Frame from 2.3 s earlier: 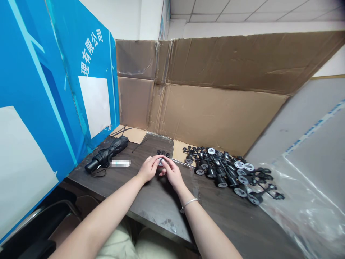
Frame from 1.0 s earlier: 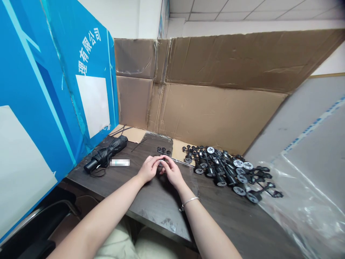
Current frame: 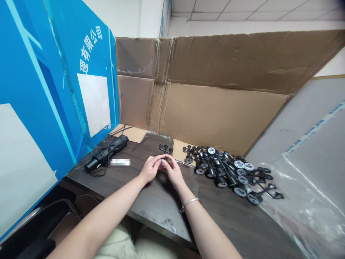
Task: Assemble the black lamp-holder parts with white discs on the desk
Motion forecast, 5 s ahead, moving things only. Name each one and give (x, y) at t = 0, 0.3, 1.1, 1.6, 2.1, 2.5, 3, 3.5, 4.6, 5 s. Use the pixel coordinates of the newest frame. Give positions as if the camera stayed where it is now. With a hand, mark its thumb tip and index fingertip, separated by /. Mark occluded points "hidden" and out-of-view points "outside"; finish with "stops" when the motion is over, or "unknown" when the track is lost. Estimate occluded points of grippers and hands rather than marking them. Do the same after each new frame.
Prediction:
left hand: (160, 160)/(166, 156) (163, 164)/(165, 155) (162, 161)/(161, 153) (161, 162)/(163, 155) (160, 161)/(164, 154) (160, 160)/(164, 159) (166, 169)/(166, 160) (165, 172)/(168, 160) (163, 164)/(167, 157) (162, 162)/(166, 158)

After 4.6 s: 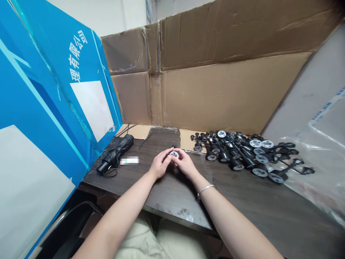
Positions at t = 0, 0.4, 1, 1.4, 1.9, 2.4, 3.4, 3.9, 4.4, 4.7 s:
left hand: (170, 157)/(174, 150) (169, 155)/(173, 150) (172, 158)/(171, 153) (167, 154)/(170, 151) (169, 155)/(171, 147) (168, 155)/(171, 148) (167, 154)/(171, 152) stops

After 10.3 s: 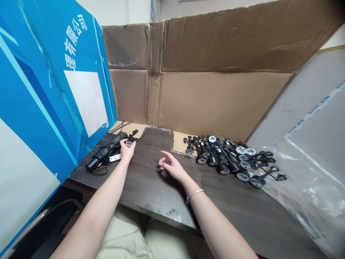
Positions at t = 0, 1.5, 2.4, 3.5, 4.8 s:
black lamp-holder part with white disc: (130, 141) (123, 140) stops
black lamp-holder part with branched stem: (259, 181) (259, 181) (258, 178) (269, 175) hidden
left hand: (134, 142)/(127, 141) (132, 144)/(134, 142) (129, 148)/(130, 147) stops
right hand: (160, 164)/(160, 152) (232, 158)/(229, 155) (251, 176)/(249, 174) (259, 173)/(263, 170) (236, 166)/(244, 164)

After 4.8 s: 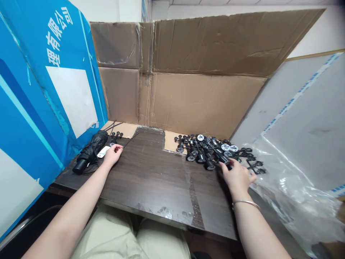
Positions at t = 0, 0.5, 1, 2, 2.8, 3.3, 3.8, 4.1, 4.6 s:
black lamp-holder part with white disc: (230, 164) (231, 160) (215, 149) (157, 154) (157, 154) (157, 154) (158, 156) stops
left hand: (121, 149)/(122, 149) (121, 149)/(122, 149) (127, 152)/(128, 152) (156, 158)/(156, 151) (153, 156)/(157, 149) (155, 157)/(158, 149) (155, 157)/(157, 152) stops
right hand: (221, 162)/(228, 161) (225, 158)/(233, 156) (212, 153)/(216, 144) (160, 160)/(156, 151) (157, 159)/(156, 151) stops

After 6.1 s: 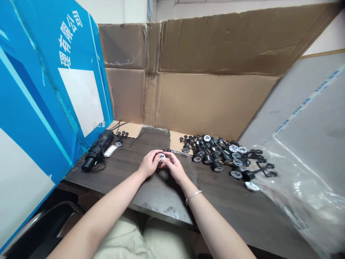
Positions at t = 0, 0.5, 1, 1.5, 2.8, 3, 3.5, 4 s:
left hand: (159, 155)/(163, 153) (159, 155)/(164, 152) (159, 154)/(162, 154) (159, 155)/(162, 154) (159, 155)/(163, 151) (159, 155)/(163, 151) (162, 158)/(163, 151) (164, 159)/(169, 157)
right hand: (162, 159)/(162, 154) (163, 159)/(163, 155) (163, 160)/(163, 156) (161, 160)/(161, 152) (162, 159)/(162, 152) (161, 161)/(162, 152) (161, 164)/(162, 156) (161, 166)/(159, 159)

